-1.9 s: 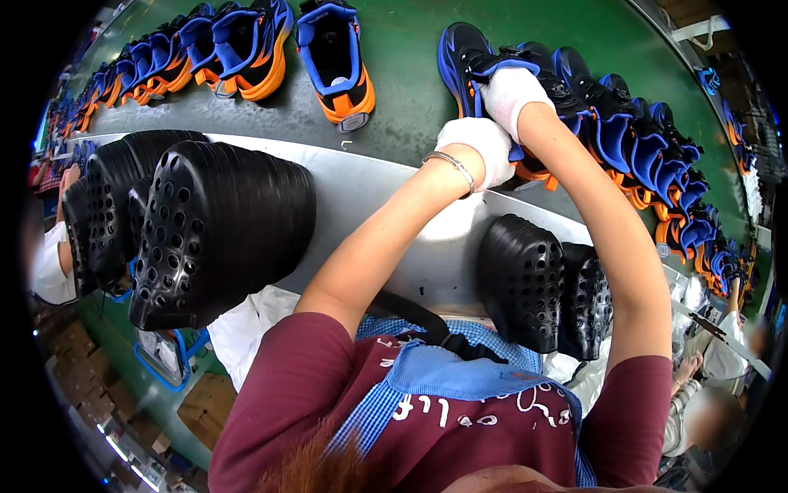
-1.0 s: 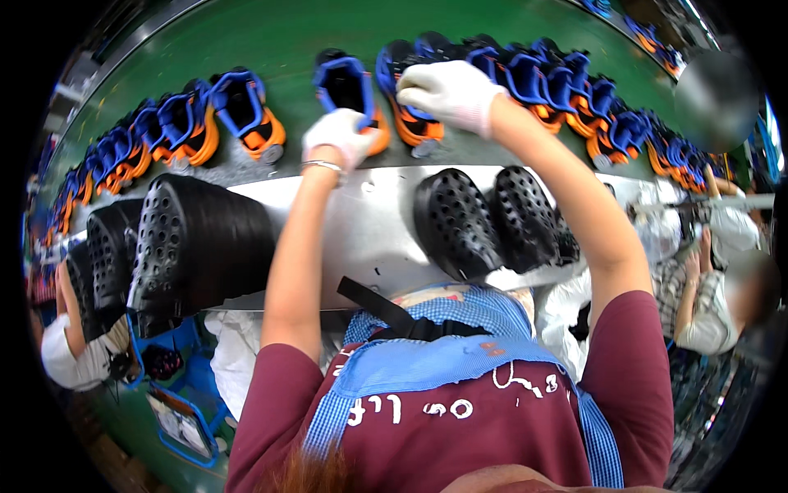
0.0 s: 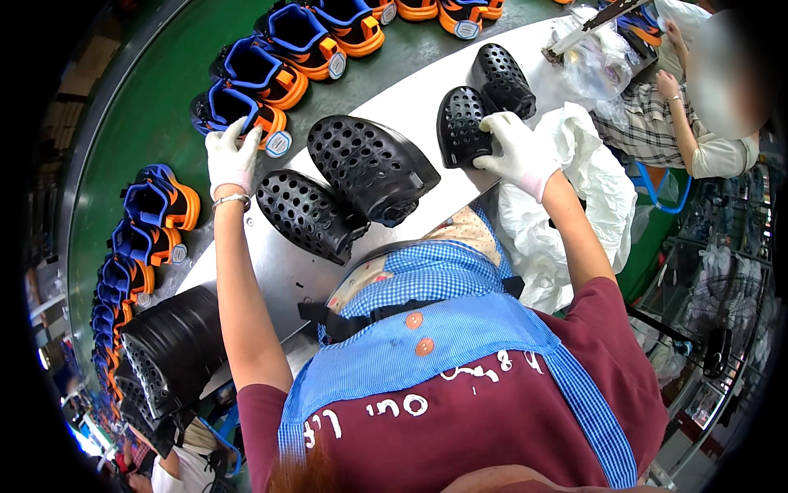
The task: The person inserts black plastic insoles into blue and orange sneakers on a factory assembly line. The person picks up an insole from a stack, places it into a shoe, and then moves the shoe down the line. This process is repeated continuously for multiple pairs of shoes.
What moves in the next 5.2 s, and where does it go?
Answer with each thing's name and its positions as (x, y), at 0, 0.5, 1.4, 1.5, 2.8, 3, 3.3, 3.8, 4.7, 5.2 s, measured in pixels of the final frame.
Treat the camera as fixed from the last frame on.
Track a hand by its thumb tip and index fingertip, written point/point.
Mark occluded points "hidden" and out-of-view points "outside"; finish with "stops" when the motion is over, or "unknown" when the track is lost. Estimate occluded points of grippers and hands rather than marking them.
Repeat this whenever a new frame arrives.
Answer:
blue and orange sneaker: (240, 117) (234, 123) hidden hidden (217, 138) (208, 140) (215, 145) (212, 147) (200, 153) (195, 155)
black perforated plastic insole: (464, 126) (464, 130) (195, 179) (193, 177) hidden hidden hidden hidden hidden hidden
left hand: (258, 129)/(245, 123) (237, 143)/(222, 127) (160, 176)/(172, 143) (155, 174)/(168, 151) (208, 161)/(201, 160) (248, 151)/(239, 145) (256, 157)/(251, 163) (260, 161)/(252, 160) (214, 163)/(199, 146) (248, 162)/(239, 147)
right hand: (481, 163)/(485, 128) (488, 164)/(492, 127) (217, 212)/(225, 158) (215, 199)/(221, 154) (197, 141)/(201, 132) (220, 150)/(214, 143) (207, 144)/(210, 141) (206, 148)/(204, 145) (524, 102)/(539, 81) (528, 102)/(544, 83)

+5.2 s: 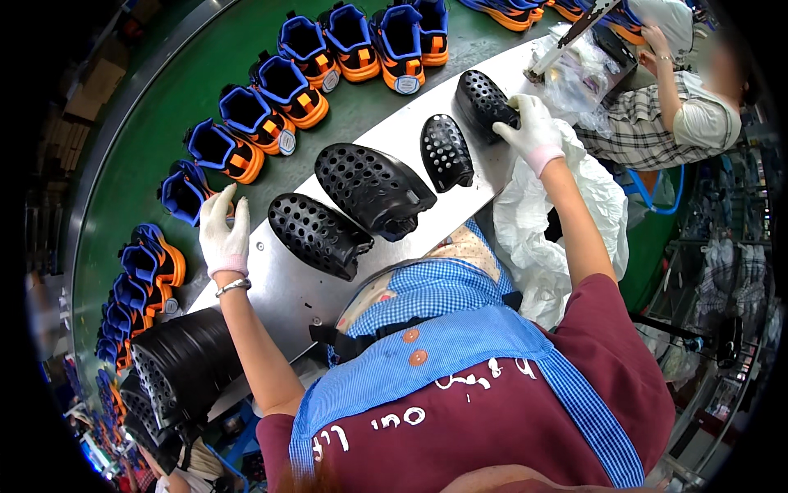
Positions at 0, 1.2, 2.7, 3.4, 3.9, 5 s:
blue and orange sneaker: (195, 195) (159, 233) stops
blue and orange sneaker: (224, 150) (224, 150) (201, 164) (200, 173) (201, 183) (184, 205)
black perforated plastic insole: (488, 104) (216, 187) hidden hidden hidden hidden
black perforated plastic insole: hidden (463, 102) (463, 102) (463, 102) (463, 102) (299, 127)
left hand: (241, 202)/(233, 187) (206, 186)/(220, 168) (247, 169)/(241, 181) (243, 173)/(235, 176) (221, 195)/(211, 192) (212, 142)/(262, 120)
right hand: (499, 126)/(514, 104) (243, 200)/(255, 165) (208, 160)/(212, 158) (194, 168)/(208, 161) (476, 93)/(486, 93) (331, 150)/(300, 108)

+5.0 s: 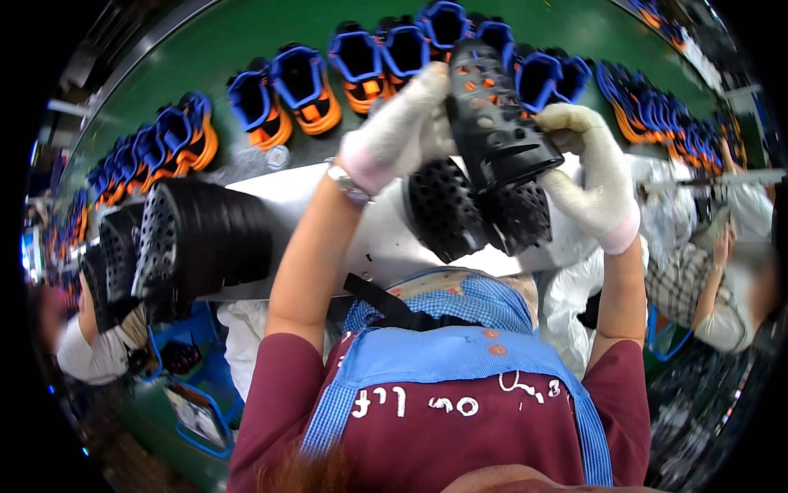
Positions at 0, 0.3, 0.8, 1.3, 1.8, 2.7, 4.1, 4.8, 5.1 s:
blue and orange sneaker: (359, 68) (359, 68) (359, 68) (337, 63) (337, 72) (338, 72) (293, 87) stops
blue and orange sneaker: (405, 54) (405, 54) (405, 54) (405, 54) (405, 54) (405, 54) (387, 73) (338, 64) (338, 64)
black perforated plastic insole: (495, 113) (390, 99) (365, 85) (364, 55) hidden hidden hidden hidden hidden
black perforated plastic insole: hidden hidden hidden hidden hidden hidden (627, 157) (363, 86) (358, 81)
left hand: (436, 62)/(477, 82) (358, 78)/(378, 69) (336, 61)/(346, 65) (376, 87)/(371, 80) (382, 103)/(374, 104) (370, 98)/(354, 108) (373, 101)/(364, 70) (367, 79)/(392, 76) (362, 73)/(402, 89)
right hand: (543, 170)/(546, 114) (411, 132)/(420, 82) (370, 97)/(394, 101) (374, 48)/(390, 44) (351, 81)/(361, 77) (354, 76)/(362, 63) (622, 185)/(644, 176) (393, 115)/(423, 98) (384, 91)/(420, 87)

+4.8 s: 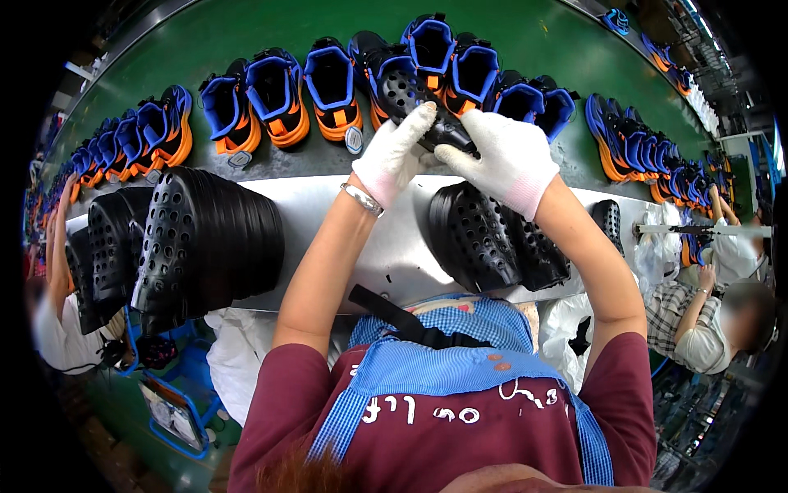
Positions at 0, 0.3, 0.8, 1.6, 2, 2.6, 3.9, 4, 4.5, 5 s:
blue and orange sneaker: (382, 71) (382, 71) (382, 71) (369, 80) (362, 84) (366, 73) hidden hidden hidden hidden
blue and orange sneaker: (430, 53) (430, 53) (430, 53) (430, 53) (430, 53) (430, 53) (447, 103) (440, 93) (393, 84) (370, 76)
blue and orange sneaker: (473, 74) (473, 74) (473, 74) (473, 74) (473, 74) (449, 77) (540, 131) stops
black perforated plastic insole: (422, 111) (411, 102) (396, 86) hidden hidden hidden hidden hidden hidden hidden
left hand: (426, 105)/(443, 103) (412, 93)/(442, 114) (390, 79)/(429, 111) (402, 120)/(382, 132) (394, 120)/(376, 128) (394, 89)/(380, 60) (446, 128)/(434, 122) (447, 118)/(436, 113) (396, 104)/(393, 100) (385, 101)/(378, 87)
right hand: (445, 147)/(475, 133) (435, 117)/(465, 119) (398, 92)/(432, 88) (383, 85)/(379, 82) (381, 85)/(379, 84) (432, 115)/(450, 110) (594, 324)/(588, 328) (558, 339)/(558, 338) (536, 322)/(535, 321) (524, 312)/(522, 312)

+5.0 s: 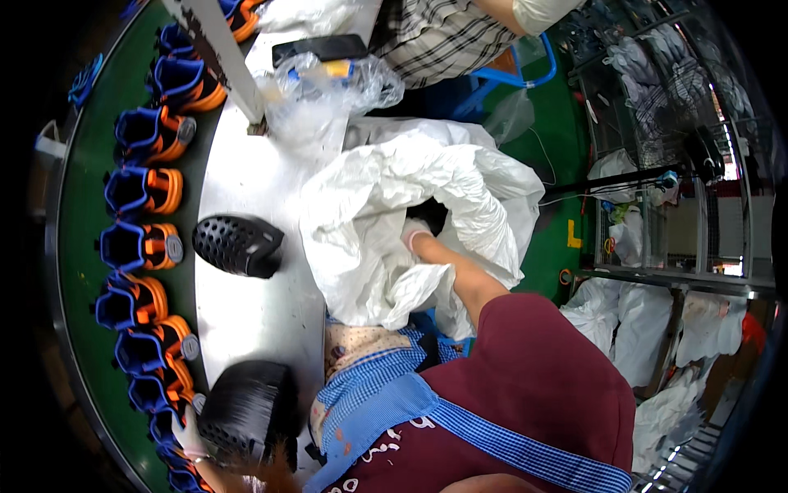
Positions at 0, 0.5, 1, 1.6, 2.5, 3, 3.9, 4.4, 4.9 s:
blue and orange sneaker: (175, 425) (179, 430) (182, 436) (185, 439) (179, 432) (190, 437) stops
stack of black perforated insoles: hidden hidden hidden hidden (437, 230) (334, 354) (255, 294) (251, 301) hidden
black perforated plastic insole: hidden hidden hidden hidden hidden hidden hidden (249, 289) outside
left hand: (187, 409)/(179, 405) (195, 411)/(186, 406) (193, 414)/(184, 411) (195, 415)/(185, 415) (191, 436)/(171, 428) (356, 367)/(351, 342) (343, 373)/(330, 338) outside/(324, 463) outside/(194, 468)
right hand: (397, 228)/(399, 226) (384, 243)/(385, 238) (383, 244)/(386, 239) (406, 241)/(410, 241) (465, 212)/(458, 198) (361, 317)/(331, 293) (286, 296)/(258, 257) (295, 290)/(270, 264) (278, 492)/(230, 478)

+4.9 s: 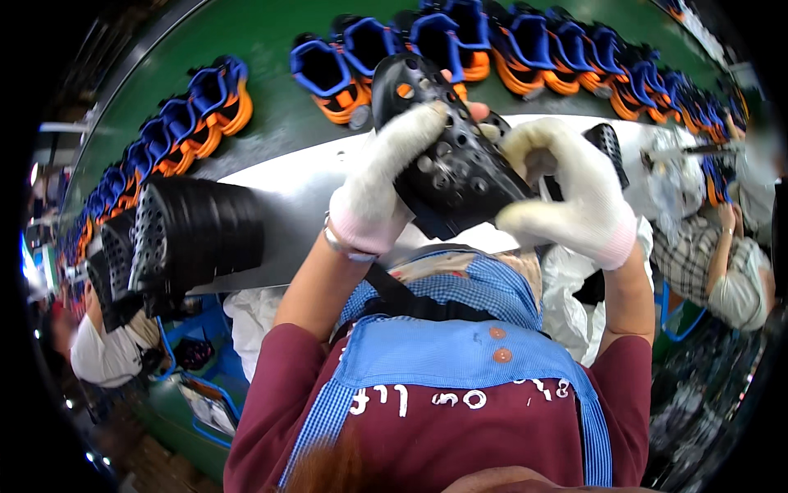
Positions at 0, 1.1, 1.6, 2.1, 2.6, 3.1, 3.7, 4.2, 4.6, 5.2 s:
blue and orange sneaker: (329, 80) (315, 74) (317, 74) (316, 80) (279, 74) (263, 87) stops
blue and orange sneaker: (368, 47) (368, 47) (368, 47) (368, 47) (368, 47) (335, 66) (318, 63) stops
black perforated plastic insole: (446, 145) (320, 70) hidden hidden hidden hidden hidden hidden hidden hidden
black perforated plastic insole: (606, 153) (606, 153) (606, 153) (606, 153) (606, 153) (604, 157) (473, 73) (339, 89) (341, 72) hidden
left hand: (427, 109)/(456, 86) (353, 105)/(344, 96) (355, 105)/(346, 109) (354, 116)/(347, 115) (291, 86)/(281, 61) (353, 86)/(340, 78) (385, 90)/(378, 40) (334, 84)/(348, 77) (344, 100)/(328, 82) (354, 100)/(351, 104)
right hand: (500, 220)/(508, 151) (319, 87)/(342, 78) (319, 75)/(327, 70) (306, 83)/(320, 79) (632, 108)/(631, 107) (602, 186)/(619, 174) (511, 141)/(535, 95) (362, 127)/(381, 89) (351, 71)/(388, 70) (317, 80)/(332, 74)

